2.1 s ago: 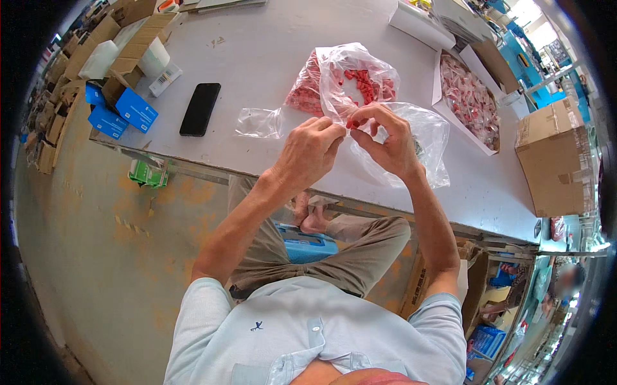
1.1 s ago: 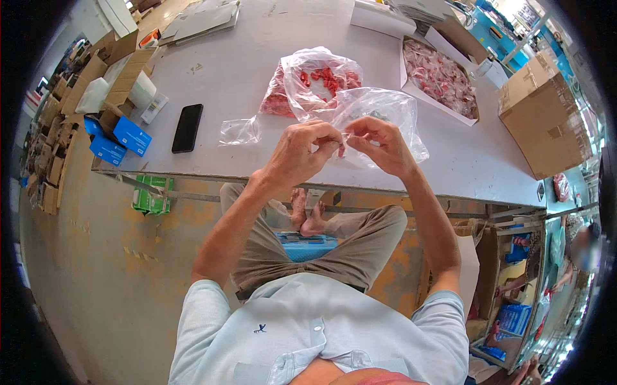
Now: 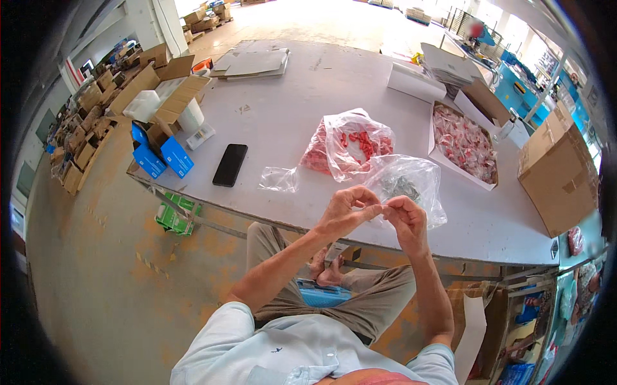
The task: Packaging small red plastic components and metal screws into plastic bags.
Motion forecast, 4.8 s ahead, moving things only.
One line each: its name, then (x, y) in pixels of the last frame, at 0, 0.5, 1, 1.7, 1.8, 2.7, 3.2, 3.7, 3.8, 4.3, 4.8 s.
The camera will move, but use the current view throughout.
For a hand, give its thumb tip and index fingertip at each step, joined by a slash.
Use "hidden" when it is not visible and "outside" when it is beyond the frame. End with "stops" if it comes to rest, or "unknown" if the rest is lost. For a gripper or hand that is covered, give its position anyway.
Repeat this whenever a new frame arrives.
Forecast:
small clear zip bag: (382, 212) (380, 210) (380, 215) (378, 218) (378, 219) (377, 224) (381, 220) (380, 224) stops
small red plastic pieces: hidden (374, 213) hidden hidden hidden hidden (378, 224) stops
left hand: (378, 208)/(377, 206) (371, 206)/(371, 205) (373, 213)/(374, 208) (373, 218)/(374, 213) (373, 219)/(373, 213) (371, 220)/(371, 218) (375, 218)/(376, 215) (375, 220)/(376, 216) (373, 218)/(373, 214) (374, 218)/(375, 214) (372, 221)/(374, 219)
right hand: (385, 210)/(384, 209) (390, 212)/(389, 210) (387, 216)/(385, 214) (385, 218)/(384, 215) (382, 218)/(381, 215) (384, 221)/(383, 218) (388, 221)/(387, 217) (388, 222)/(386, 220) (391, 221)/(388, 219) (389, 222)/(386, 218) (385, 227)/(385, 223)

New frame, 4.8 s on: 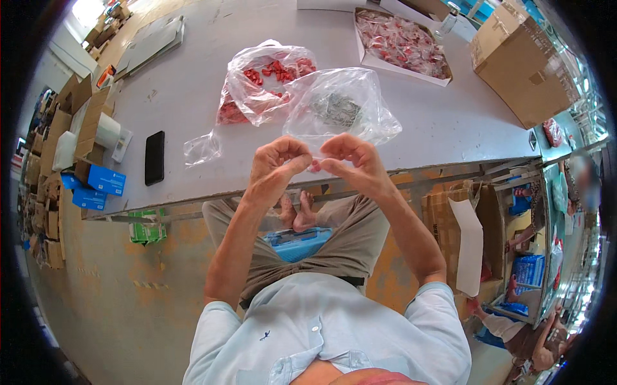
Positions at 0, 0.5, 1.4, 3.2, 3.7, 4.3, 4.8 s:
small clear zip bag: (316, 164) (326, 172) hidden hidden hidden hidden hidden
small red plastic pieces: (315, 167) (326, 175) hidden hidden hidden hidden hidden
left hand: (308, 160)/(309, 157) (319, 168)/(320, 163) (292, 165)/(290, 154) (297, 171)/(296, 140) (306, 172)/(305, 141) (314, 176)/(308, 143) (314, 181)/(309, 146)
right hand: (325, 162)/(324, 157) (336, 168)/(334, 167) (362, 130)/(365, 110) (472, 235)/(473, 233) (396, 244)/(394, 241) (382, 252)/(379, 250) (370, 258)/(368, 257)

